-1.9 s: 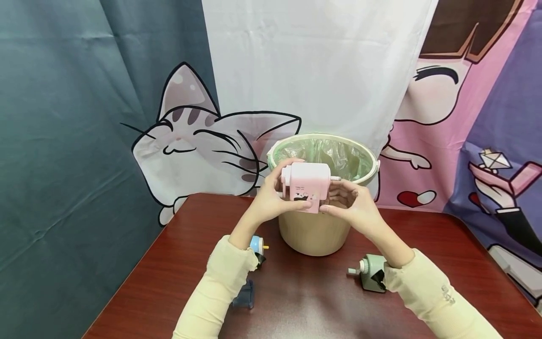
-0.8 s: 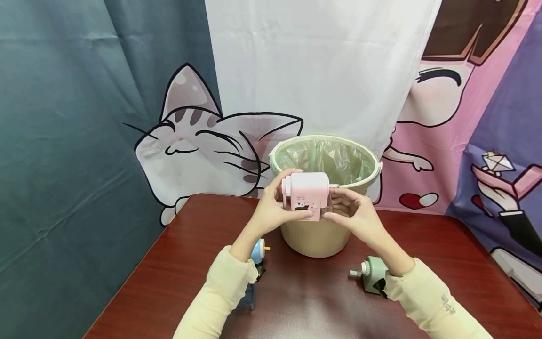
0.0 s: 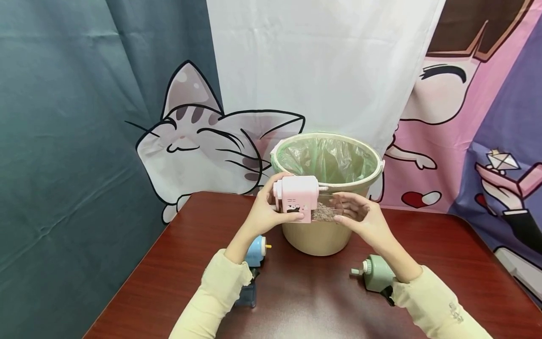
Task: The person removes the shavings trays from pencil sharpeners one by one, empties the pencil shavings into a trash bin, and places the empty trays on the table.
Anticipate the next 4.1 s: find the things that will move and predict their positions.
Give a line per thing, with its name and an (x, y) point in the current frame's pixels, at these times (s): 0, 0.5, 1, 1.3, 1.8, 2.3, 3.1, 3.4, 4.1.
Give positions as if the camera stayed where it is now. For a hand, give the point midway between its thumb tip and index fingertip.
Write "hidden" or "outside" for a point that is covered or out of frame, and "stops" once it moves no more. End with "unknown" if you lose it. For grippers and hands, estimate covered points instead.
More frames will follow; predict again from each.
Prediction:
pink pencil sharpener: (298, 197) (295, 205) (287, 227) (294, 240) (308, 250) (313, 258) stops
clear pink shavings tray: (324, 210) (336, 211) (346, 214) stops
left hand: (296, 196) (292, 203) (287, 227) (296, 239) (312, 251) (316, 258) stops
right hand: (334, 208) (345, 209) (358, 212) (358, 213) (353, 216) (354, 217) stops

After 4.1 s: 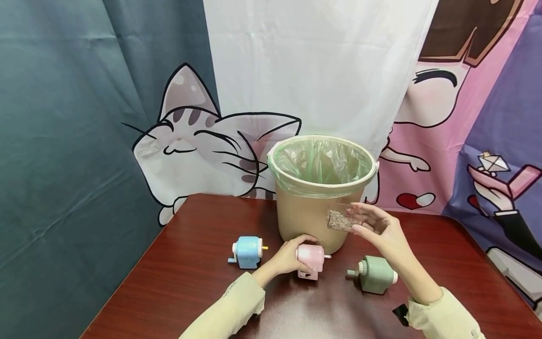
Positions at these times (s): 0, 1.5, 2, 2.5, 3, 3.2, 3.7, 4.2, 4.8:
clear pink shavings tray: (341, 218) (346, 211) (345, 199) (349, 194) (344, 192) (341, 192) (340, 169) (333, 138) (332, 112)
left hand: (316, 258) (315, 264) (314, 258) (290, 211) (269, 151) (271, 156) stops
right hand: (353, 217) (357, 210) (359, 199) (361, 193) (358, 191) (355, 190) (353, 166) (346, 132) (343, 102)

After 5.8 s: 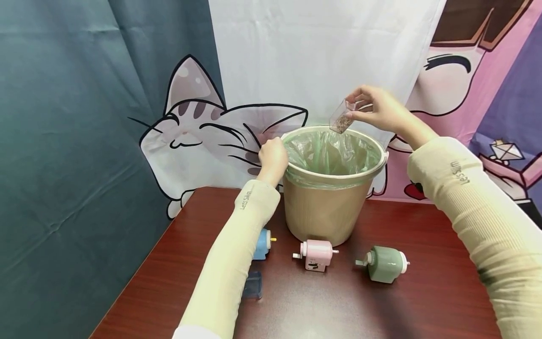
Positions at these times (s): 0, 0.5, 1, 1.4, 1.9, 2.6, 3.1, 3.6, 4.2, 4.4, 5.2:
clear pink shavings tray: (342, 117) (348, 125) (348, 127) (342, 126) (342, 128) (348, 137) (351, 135) (343, 139) (348, 148) (347, 154) (336, 208)
left hand: (279, 147) (279, 147) (278, 147) (279, 147) (279, 146) (279, 148) (275, 140) (279, 151) (278, 170) (277, 180) (267, 213)
right hand: (348, 107) (343, 117) (339, 127) (338, 131) (334, 131) (351, 134) (360, 133) (355, 135) (360, 147) (358, 157) (348, 211)

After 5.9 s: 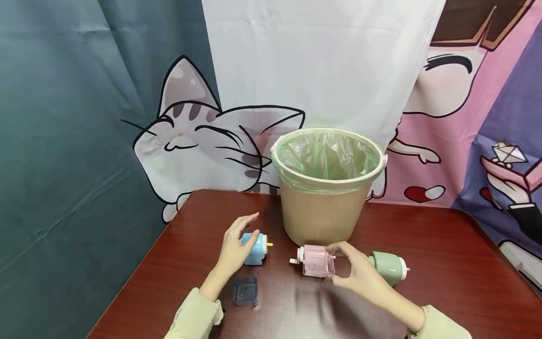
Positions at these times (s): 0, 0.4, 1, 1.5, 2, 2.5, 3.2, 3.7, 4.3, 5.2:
clear pink shavings tray: (318, 265) (311, 281) (311, 294) stops
green pencil sharpener: (386, 269) (386, 269) (386, 269) (386, 269) (386, 269) (386, 269) (387, 272) (387, 272) (390, 273) (379, 244)
left hand: (258, 224) (256, 225) (256, 230) (260, 231) (267, 234) (315, 243) (388, 266) (394, 273) (393, 270) (377, 239)
right hand: (329, 265) (320, 285) (319, 294) (319, 299) (325, 288) (376, 268) (409, 269) (410, 272) (411, 265) (395, 266)

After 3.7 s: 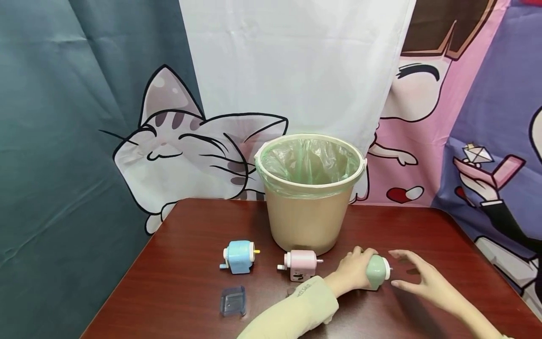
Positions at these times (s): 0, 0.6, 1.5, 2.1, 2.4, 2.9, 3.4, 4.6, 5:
green pencil sharpener: (372, 272) (374, 272) (361, 244) (333, 242) (322, 238) (303, 233) (304, 236) (299, 235) (290, 231)
left hand: (378, 272) (377, 270) (359, 239) (331, 233) (318, 229) (301, 227) (301, 232) (296, 234) (289, 231)
right hand: (392, 270) (393, 264) (378, 266) (349, 257) (334, 251) (315, 244) (315, 243) (313, 243) (316, 239)

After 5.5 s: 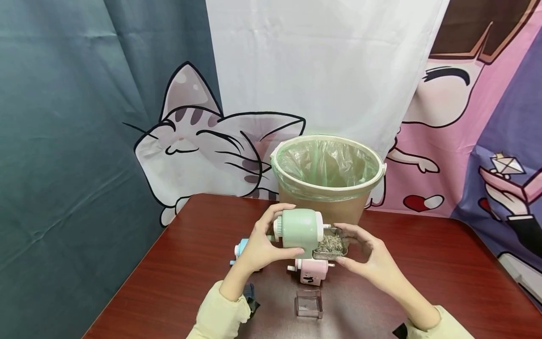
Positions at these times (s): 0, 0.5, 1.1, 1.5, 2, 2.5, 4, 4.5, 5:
green pencil sharpener: (299, 232) (291, 228) (300, 239) (328, 250) (359, 260) (372, 276) (382, 275) stops
clear green shavings tray: (331, 244) (344, 239) (375, 239) (395, 238) (417, 237) (435, 241) (422, 236) (397, 232) (363, 228)
left hand: (298, 230) (290, 225) (304, 239) (332, 249) (362, 260) (374, 277) (383, 274) (366, 269) (328, 245)
right hand: (337, 243) (353, 239) (387, 241) (406, 243) (429, 240) (448, 246) (434, 242) (408, 236) (375, 232)

